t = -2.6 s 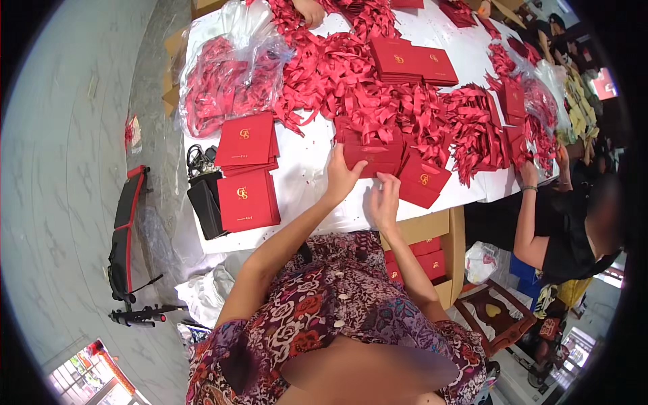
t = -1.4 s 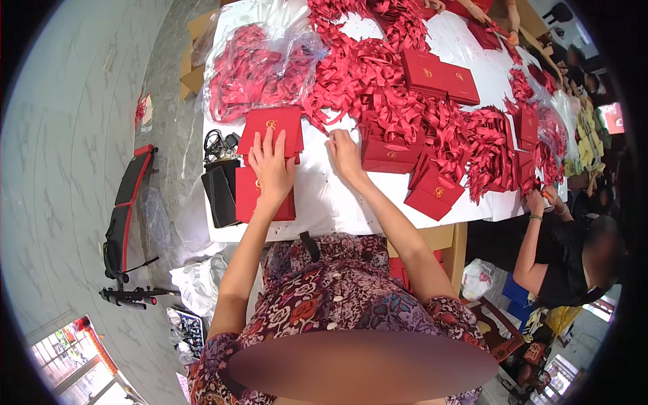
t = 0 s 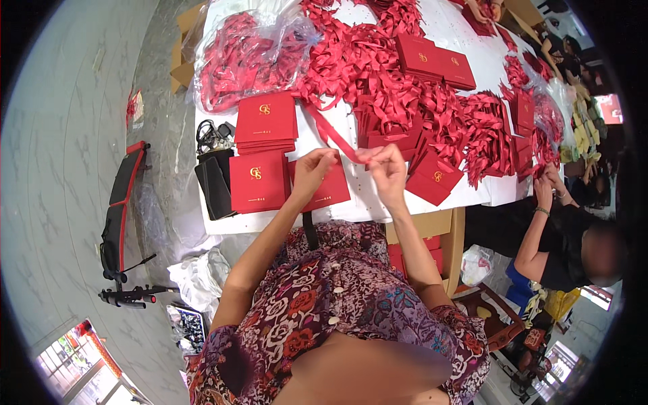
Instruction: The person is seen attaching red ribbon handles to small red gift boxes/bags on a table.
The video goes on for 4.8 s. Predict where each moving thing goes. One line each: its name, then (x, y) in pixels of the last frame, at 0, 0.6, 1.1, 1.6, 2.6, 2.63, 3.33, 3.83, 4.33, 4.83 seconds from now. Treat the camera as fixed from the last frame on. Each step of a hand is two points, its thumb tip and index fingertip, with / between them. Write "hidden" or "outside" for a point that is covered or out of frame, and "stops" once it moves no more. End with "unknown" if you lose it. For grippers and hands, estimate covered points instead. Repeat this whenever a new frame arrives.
red paper gift bag with gold logo: (322, 183) (326, 198) (326, 198) (329, 197) (329, 191) (329, 191) (325, 189) (322, 185) (332, 200) (315, 188)
red satin ribbon: (342, 145) (344, 179) (342, 181) (341, 181) (343, 172) (342, 172) (334, 168) (353, 192) (350, 189) (332, 171)
left hand: (334, 158)/(337, 154) (332, 186)/(333, 174) (329, 176)/(332, 171) (332, 179)/(335, 173) (323, 173)/(325, 163) (323, 173)/(325, 164) (324, 171)/(326, 162) (335, 179)/(336, 176) (343, 181)/(341, 179) (313, 156)/(308, 155)
right hand: (371, 160)/(375, 159) (346, 180)/(350, 176) (344, 184)/(347, 181) (343, 184)/(346, 182) (343, 175)/(346, 172) (343, 174)/(347, 172) (337, 169)/(340, 163) (344, 172)/(343, 171) (346, 141)/(349, 141) (345, 191)/(346, 185)

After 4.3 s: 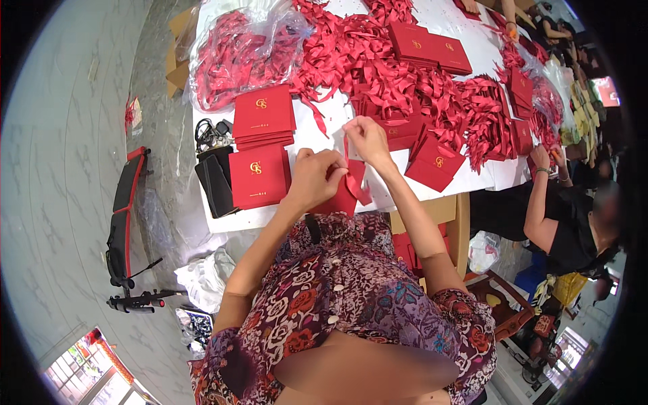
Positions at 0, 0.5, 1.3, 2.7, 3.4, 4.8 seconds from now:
red paper gift bag with gold logo: (334, 190) (317, 180) (325, 178) (331, 182) (341, 202) (342, 198)
red satin ribbon: (352, 179) (333, 161) (345, 151) (336, 154) (343, 179) (344, 180)
left hand: (344, 171)/(341, 168) (312, 148)/(307, 147) (313, 165)/(311, 157) (319, 168)/(319, 164) (319, 178)/(320, 174) (325, 177)/(329, 172)
right hand: (345, 130)/(348, 131) (347, 182)/(348, 176) (348, 149)/(345, 149) (337, 163)/(338, 159) (335, 185)/(340, 182) (340, 184)/(344, 188)

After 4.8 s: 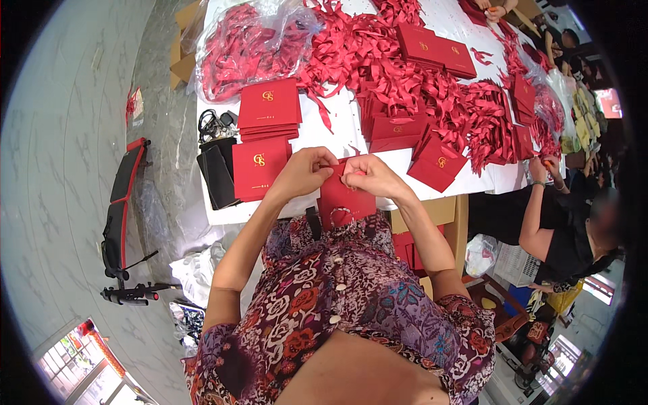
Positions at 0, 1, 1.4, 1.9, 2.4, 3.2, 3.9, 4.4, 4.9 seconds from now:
red paper gift bag with gold logo: (346, 194) (356, 202) (337, 186) (339, 195) (328, 197) (334, 199) (333, 208) (333, 205) (333, 180)
red satin ribbon: (348, 176) (365, 173) (355, 169) (346, 179) (358, 194) (348, 199) (340, 210) (345, 205) (358, 168)
left hand: (330, 173)/(334, 168) (334, 175)/(338, 170) (333, 173)/(335, 166) (332, 175)/(329, 168) (336, 180)/(335, 173) (335, 181)/(328, 174) (335, 180)/(336, 177) (336, 184)/(336, 177) (329, 211)/(321, 178)
right hand: (344, 181)/(348, 184) (353, 180)/(358, 182) (346, 177)/(351, 179) (351, 154)/(351, 153) (337, 172)/(331, 175) (346, 163)/(345, 167) (336, 184)/(342, 181) (339, 168)/(336, 168) (374, 135)/(367, 133)

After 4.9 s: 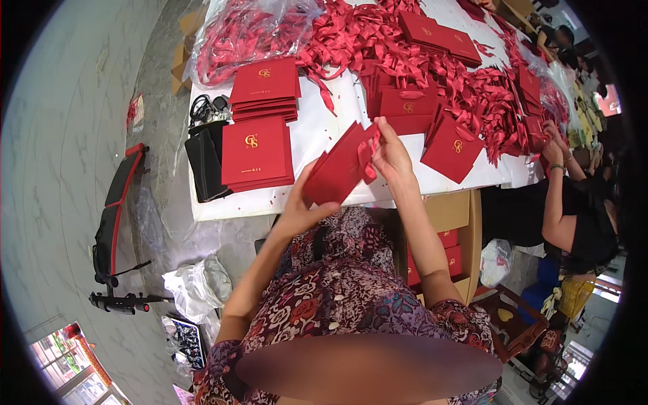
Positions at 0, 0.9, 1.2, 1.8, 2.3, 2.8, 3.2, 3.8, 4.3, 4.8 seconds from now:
red paper gift bag with gold logo: (340, 167) (329, 192) (330, 182) (330, 182) (332, 186) (331, 190) (332, 194) (326, 188) (326, 187) (327, 182)
red satin ribbon: (368, 157) (330, 140) (323, 130) (326, 126) (327, 131) (322, 136) (322, 142) (337, 146) (334, 140) (334, 132)
red satin ribbon: (326, 95) (323, 96) (321, 103) (355, 118) (349, 161) (351, 168) (350, 169) (356, 190) (351, 178) (357, 169)
left hand: (337, 199)/(326, 161) (333, 215)/(343, 186) (337, 170)/(334, 148) (342, 163)/(339, 146) (340, 177)/(337, 153) (337, 172)/(336, 159) (336, 178)/(337, 164) (348, 182)/(347, 175) (340, 165)/(332, 160) (361, 186)/(358, 180)
right hand: (384, 119)/(377, 117) (334, 114)/(341, 112) (344, 138)/(347, 135) (390, 136)/(385, 135) (355, 167)/(350, 159) (349, 166)/(354, 164) (345, 169)/(353, 163) (348, 170)/(349, 175) (359, 188)/(365, 184) (358, 148)/(362, 163)

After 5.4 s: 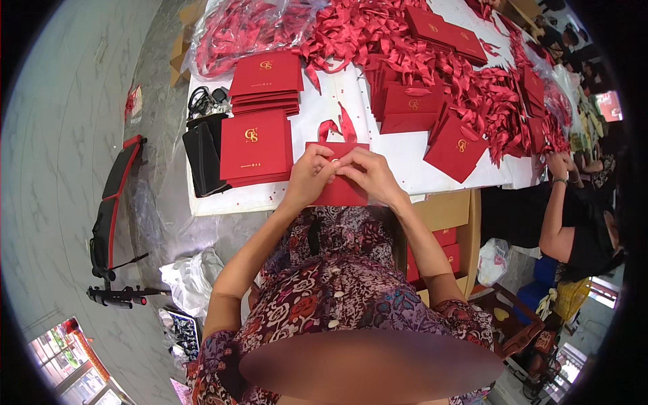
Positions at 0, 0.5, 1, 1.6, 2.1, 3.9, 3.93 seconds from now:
red paper gift bag with gold logo: (336, 175) (351, 181) (354, 182) (361, 180) (353, 184) (339, 187) (339, 186)
red satin ribbon: (345, 126) (351, 128) (352, 130) (356, 131) (359, 130) (350, 130) (350, 130)
red satin ribbon: (338, 165) (381, 152) (382, 161) (389, 160) (337, 155) (354, 185) (354, 184)
left hand: (337, 163)/(335, 156) (335, 169)/(325, 150) (331, 164)/(328, 155) (338, 162)/(339, 157) (340, 162)/(334, 156) (342, 144)/(337, 141) (343, 143)/(338, 140)
right hand: (342, 173)/(343, 164) (351, 163)/(355, 159) (342, 167)/(348, 164) (347, 165)/(353, 164) (350, 154)/(351, 151) (347, 144)/(348, 144) (346, 144)/(347, 143)

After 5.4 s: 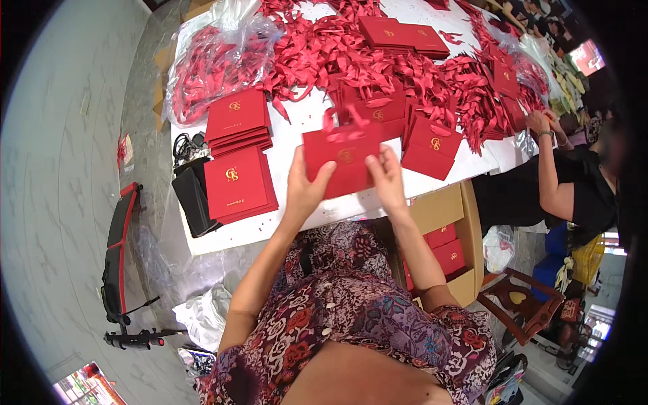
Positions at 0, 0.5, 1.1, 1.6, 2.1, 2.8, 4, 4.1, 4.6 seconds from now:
red paper gift bag with gold logo: (343, 161) (377, 132) stops
red paper gift bag with gold logo: (235, 182) (236, 182) (261, 187) (316, 192) (322, 191) (322, 190) (318, 197) stops
red satin ribbon: (345, 135) (378, 113) stops
red satin ribbon: (279, 107) (279, 107) (279, 107) (293, 118) (299, 136) (364, 189) (382, 174) (382, 173) (349, 192)
left hand: (333, 162)/(323, 144) (282, 185)/(270, 164) (284, 209)/(281, 181) (338, 219)/(342, 190) (332, 174)/(332, 177) (326, 181)/(317, 158) (325, 180)/(327, 169) (324, 183)/(326, 172) (339, 188)/(339, 180)
right hand: (368, 156)/(368, 144) (386, 131)/(408, 117) (298, 127)/(302, 120) (315, 134)/(316, 130) (342, 178)/(341, 171) (369, 187)/(365, 185) (332, 175)/(342, 172) (333, 175)/(343, 172) (336, 172)/(340, 179)

